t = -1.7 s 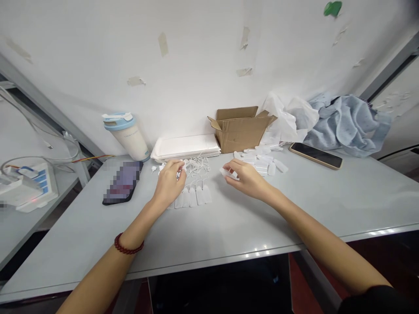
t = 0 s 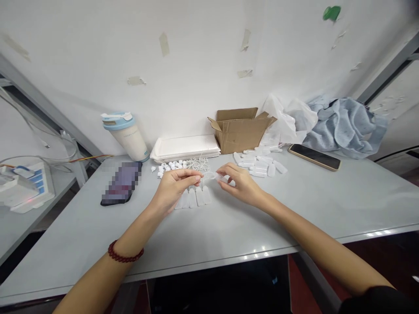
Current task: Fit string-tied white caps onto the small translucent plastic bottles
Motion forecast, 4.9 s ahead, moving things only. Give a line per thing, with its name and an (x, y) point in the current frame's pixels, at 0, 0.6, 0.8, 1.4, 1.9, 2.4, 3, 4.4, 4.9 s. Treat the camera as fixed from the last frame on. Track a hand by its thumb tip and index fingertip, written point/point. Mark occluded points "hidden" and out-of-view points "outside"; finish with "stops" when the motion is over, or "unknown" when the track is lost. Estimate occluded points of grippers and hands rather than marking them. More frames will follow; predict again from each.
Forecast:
small translucent plastic bottle: (222, 178) (221, 179) (222, 179) (216, 184) (214, 185) (212, 185) (210, 181) (212, 194) (211, 195)
left hand: (201, 177)/(201, 174) (202, 177)/(202, 174) (202, 178)/(202, 176) (213, 184)/(212, 183) (215, 186)/(212, 186) (212, 185)/(210, 175) (208, 183)/(207, 171) (217, 200)/(217, 191) (215, 202)/(217, 191)
right hand: (220, 181)/(216, 177) (220, 182)/(215, 176) (220, 181)/(212, 170) (214, 189)/(209, 182) (211, 191)/(211, 186) (210, 192)/(207, 178) (211, 188)/(210, 180) (216, 189)/(211, 190) (215, 189)/(211, 189)

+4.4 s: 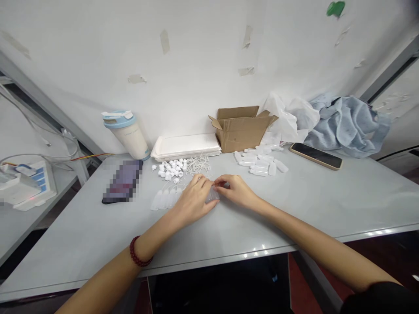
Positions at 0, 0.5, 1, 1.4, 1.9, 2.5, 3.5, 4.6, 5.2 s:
small translucent plastic bottle: hidden hidden hidden (238, 158) (236, 158) (237, 158) (224, 166) (216, 178) (215, 180)
thin white string piece: hidden hidden hidden hidden hidden (187, 162) (198, 166) (207, 177) (205, 177)
left hand: (217, 199)/(217, 189) (216, 201)/(217, 189) (216, 202)/(217, 191) (214, 194)/(213, 184) (181, 167)/(190, 162) (180, 171)/(191, 164) (198, 168)/(195, 164) (210, 173)/(210, 175) (213, 178)/(212, 181)
right hand: (216, 188)/(212, 188) (216, 187)/(212, 188) (217, 187)/(212, 188) (216, 187)/(213, 187) (236, 163)/(232, 159) (235, 164)/(234, 160) (223, 169)/(221, 164) (213, 183)/(210, 176) (212, 185)/(208, 174)

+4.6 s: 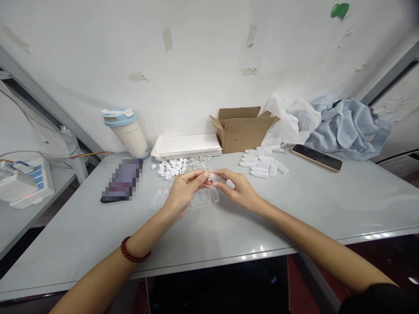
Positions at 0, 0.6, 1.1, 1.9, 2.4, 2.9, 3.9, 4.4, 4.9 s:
small translucent plastic bottle: (217, 179) (217, 180) (215, 177) (221, 191) (219, 194) stops
thin white string piece: (208, 177) (206, 177) (210, 166) hidden hidden hidden (215, 180) stops
left hand: (211, 174)/(211, 175) (214, 178)/(213, 181) (210, 181)/(211, 171) (222, 199)/(224, 186) (222, 200)/(222, 189) (222, 202)/(223, 190) (210, 181)/(211, 174) (192, 172)/(194, 167) (185, 166)/(189, 152)
right hand: (214, 183)/(211, 176) (213, 185)/(209, 175) (216, 178)/(215, 173) (223, 185)/(222, 189) (223, 188)/(221, 190) (223, 188)/(221, 191) (227, 178)/(226, 182) (247, 163)/(243, 160) (248, 166)/(243, 163)

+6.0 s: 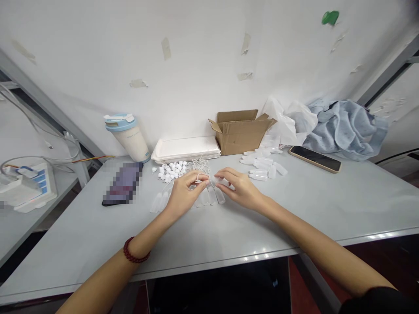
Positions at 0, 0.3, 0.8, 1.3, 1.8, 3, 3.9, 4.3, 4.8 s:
small translucent plastic bottle: (218, 181) (217, 183) (217, 183) (218, 185) (214, 177) (229, 192) (226, 193) stops
thin white string piece: (200, 177) (201, 179) (202, 180) (201, 181) (211, 166) hidden hidden hidden (221, 181)
left hand: (207, 180)/(209, 182) (211, 184)/(210, 182) (213, 183)/(209, 181) (216, 184)/(212, 188) (215, 186)/(213, 174) (227, 198)/(228, 187) (224, 202)/(225, 189) (218, 185)/(217, 178) (183, 173)/(190, 172)
right hand: (218, 184)/(213, 178) (217, 187)/(211, 181) (217, 187)/(212, 180) (216, 189)/(208, 182) (216, 181)/(211, 175) (227, 186)/(226, 191) (227, 189)/(226, 193) (229, 185)/(229, 191) (252, 171)/(248, 169)

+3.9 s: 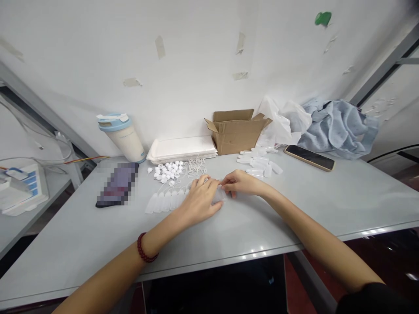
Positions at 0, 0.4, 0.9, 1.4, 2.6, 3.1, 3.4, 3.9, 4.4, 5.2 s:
small translucent plastic bottle: hidden hidden (250, 174) (251, 172) (221, 180) (217, 181) (217, 182) (218, 182) (217, 184) (219, 178)
thin white string piece: hidden hidden hidden (182, 166) (203, 182) (202, 183) (202, 184) (206, 180) (206, 184) (216, 162)
left hand: (221, 201)/(222, 189) (214, 184)/(213, 178) (180, 173)/(186, 172) (182, 168)/(187, 165) (209, 179)/(209, 176) (208, 179)/(208, 177) (209, 179)/(208, 178) (212, 181)/(215, 178) (214, 181)/(218, 182) (219, 189)/(221, 171)
right hand: (223, 188)/(222, 192) (225, 185)/(225, 190) (248, 170)/(244, 169) (257, 174)/(250, 172) (219, 184)/(216, 180) (217, 185)/(212, 181) (216, 186)/(211, 182) (217, 185)/(213, 180) (217, 186)/(209, 180) (219, 175)/(212, 171)

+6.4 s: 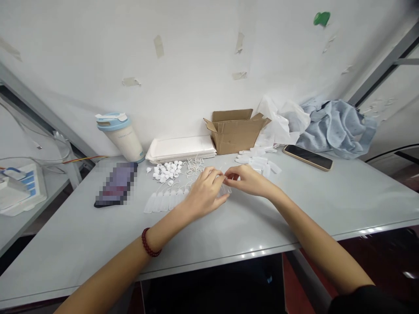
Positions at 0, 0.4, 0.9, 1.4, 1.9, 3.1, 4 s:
left hand: (228, 193)/(227, 180) (230, 198)/(227, 187) (230, 198)/(227, 187) (223, 188)/(222, 180) (184, 168)/(191, 168) (189, 174)/(200, 173) (204, 170)/(202, 171)
right hand: (226, 180)/(226, 186) (232, 184)/(230, 192) (231, 185)/(233, 192) (231, 186)/(234, 192) (243, 175)/(237, 173) (257, 172)/(247, 169) (259, 169)/(252, 169)

